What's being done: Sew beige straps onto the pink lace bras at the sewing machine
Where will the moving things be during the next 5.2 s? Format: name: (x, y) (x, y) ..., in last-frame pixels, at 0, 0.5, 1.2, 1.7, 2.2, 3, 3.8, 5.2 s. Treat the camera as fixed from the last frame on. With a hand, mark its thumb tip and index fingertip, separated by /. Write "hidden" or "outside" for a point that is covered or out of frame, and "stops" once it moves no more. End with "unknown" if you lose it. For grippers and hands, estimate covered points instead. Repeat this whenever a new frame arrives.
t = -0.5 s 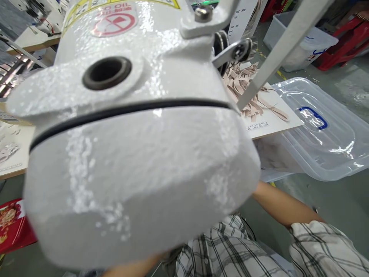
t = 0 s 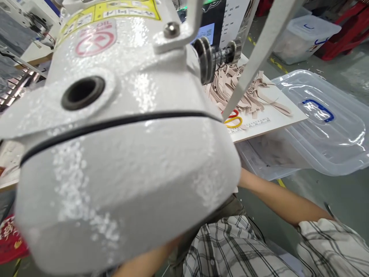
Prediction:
pink lace bra: hidden (225, 193) (187, 249) (163, 238) (193, 215) (194, 214) (207, 213) (188, 215)
red and yellow scissors: (232, 119) (232, 119) hidden hidden hidden hidden (232, 140) (194, 217)
left hand: (180, 190)/(180, 174) (176, 190)/(178, 175) (158, 229)/(167, 227) (143, 227)/(150, 223) (171, 202)/(175, 208) (174, 201)/(181, 203) (184, 197)/(187, 203) (177, 196)/(180, 202)
right hand: (191, 166)/(181, 162) (189, 168)/(179, 160) (171, 240)/(176, 238) (147, 208)/(155, 205) (179, 204)/(178, 204) (181, 197)/(177, 194) (230, 134)/(226, 128) (202, 214)/(196, 201)

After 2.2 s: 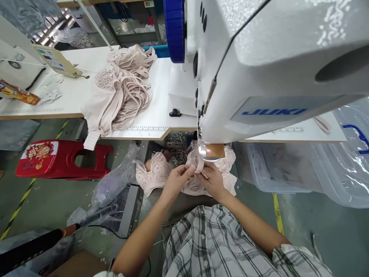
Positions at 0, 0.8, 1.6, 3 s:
pink lace bra: (208, 183) (211, 182) (226, 183) (206, 180)
red and yellow scissors: hidden hidden (265, 131) (219, 179)
left hand: (191, 166)/(191, 173) (196, 165)/(200, 170) (209, 163)/(206, 171) (200, 161)/(200, 169)
right hand: (196, 171)/(194, 171) (201, 165)/(196, 163) (265, 126)/(262, 120) (216, 185)/(213, 173)

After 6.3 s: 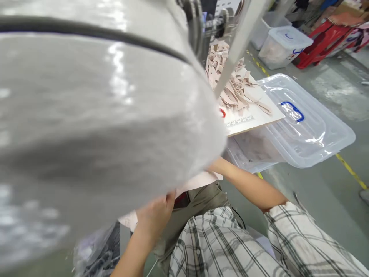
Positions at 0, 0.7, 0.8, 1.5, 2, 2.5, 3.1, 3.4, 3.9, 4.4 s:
pink lace bra: (196, 182) (190, 177) (190, 178) (191, 180) (204, 197) outside (204, 226) (196, 212) (224, 195) (222, 221)
left hand: (169, 181)/(168, 168) (171, 178)/(171, 177) (171, 178)/(172, 177) (166, 182)/(169, 175) (196, 216)/(187, 198) outside/(223, 272) (203, 275)/(198, 252) (181, 238)/(183, 228) (207, 202)/(201, 186) (209, 197)/(194, 209)

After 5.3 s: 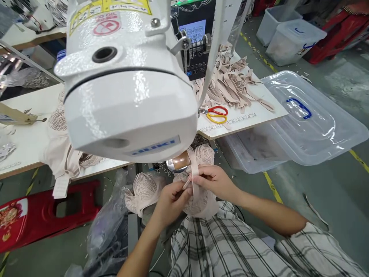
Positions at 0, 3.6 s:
pink lace bra: (201, 200) (196, 178)
left hand: (192, 188)/(192, 198) (174, 169)/(177, 165)
right hand: (190, 178)/(189, 184) (177, 137)/(177, 136)

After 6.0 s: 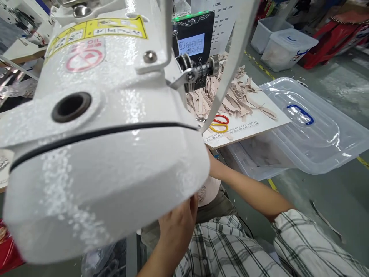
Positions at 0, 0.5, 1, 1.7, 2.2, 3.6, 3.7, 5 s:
pink lace bra: (208, 191) (197, 190) (195, 195) (200, 195) (224, 223) (178, 241) (180, 241) (169, 226)
beige strap: hidden (190, 172) (187, 175) (187, 170) (205, 193) (161, 227) (163, 226) (170, 223)
left hand: (192, 190)/(189, 172) (177, 189)/(167, 175) (178, 191)/(167, 182) (182, 193)/(169, 186) (190, 207)/(197, 202) (168, 229)/(169, 235) (169, 228)/(170, 235) (178, 242)/(177, 252)
right hand: (181, 152)/(179, 151) (190, 161)/(191, 157) (190, 177)/(194, 172) (191, 178)/(196, 169) (209, 203)/(203, 200) (158, 230)/(164, 223) (162, 233)/(168, 228) (178, 242)/(179, 236)

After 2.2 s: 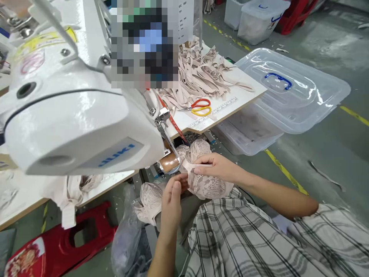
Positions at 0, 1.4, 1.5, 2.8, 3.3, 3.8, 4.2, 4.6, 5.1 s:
pink lace bra: (208, 185) (175, 210) (177, 209) (167, 201) (161, 192) (168, 186) (168, 188) (166, 186) (168, 183)
beige strap: (189, 165) (160, 204) (162, 203) (167, 198) (161, 183) (170, 183) (166, 190) (169, 183) (170, 182)
left hand: (177, 179)/(186, 176) (166, 203)/(169, 208) (168, 203)/(169, 208) (175, 210)/(176, 218) (165, 189)/(171, 187) (175, 187)/(178, 183) (176, 193)/(181, 196) (173, 189)/(176, 193) (175, 185)/(177, 190)
right hand: (192, 171)/(189, 173) (156, 205)/(163, 201) (160, 206)/(168, 203) (176, 211)/(177, 207) (179, 186)/(176, 188) (178, 183)/(178, 186) (180, 190)/(181, 192) (178, 186)/(180, 188) (180, 184)/(180, 187)

